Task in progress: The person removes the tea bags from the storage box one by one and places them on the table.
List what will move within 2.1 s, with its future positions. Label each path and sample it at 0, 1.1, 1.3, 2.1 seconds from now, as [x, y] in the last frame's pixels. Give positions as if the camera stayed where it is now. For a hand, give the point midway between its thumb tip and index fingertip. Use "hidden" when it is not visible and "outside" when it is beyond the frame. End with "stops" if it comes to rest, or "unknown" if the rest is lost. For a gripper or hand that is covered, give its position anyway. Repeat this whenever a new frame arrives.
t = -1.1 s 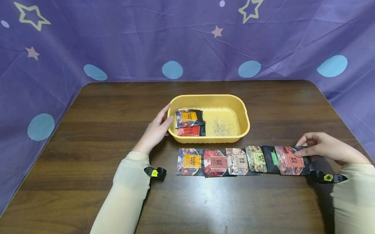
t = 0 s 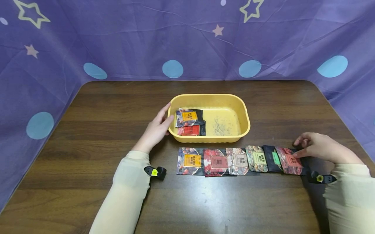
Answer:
right hand: [289, 150] [259, 119] [247, 115] [212, 107]

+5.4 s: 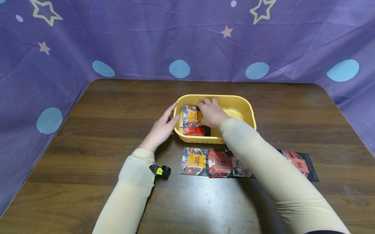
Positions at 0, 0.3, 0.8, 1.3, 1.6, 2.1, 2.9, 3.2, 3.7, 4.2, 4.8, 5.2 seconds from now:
orange-label tea bag: [195, 116] [196, 116] [197, 116] [199, 113] [200, 108] [203, 110] [199, 145] [198, 158] [196, 175] [196, 187] stops
right hand: [193, 115] [193, 115] [194, 112] [200, 106] [203, 102] [207, 105] [203, 137] [201, 149] [198, 166] [198, 177] stops

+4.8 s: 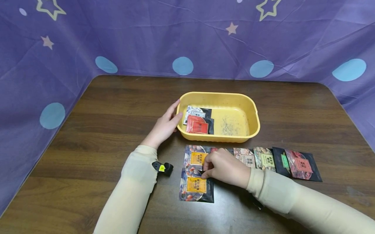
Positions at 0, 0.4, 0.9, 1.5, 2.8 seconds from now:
right hand: [200, 176] [200, 176] [200, 175] [199, 174] [197, 127]

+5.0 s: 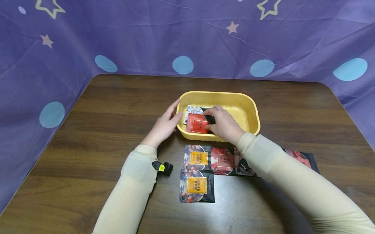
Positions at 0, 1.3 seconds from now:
bright red tea bag: [200, 124] [200, 116]
right hand: [199, 121] [204, 112]

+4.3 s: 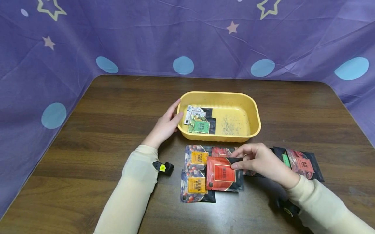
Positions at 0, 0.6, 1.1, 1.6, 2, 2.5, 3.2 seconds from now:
bright red tea bag: [225, 174] [225, 184] stops
right hand: [227, 162] [225, 172] [226, 174] [226, 174] [225, 172] [224, 168] [217, 149]

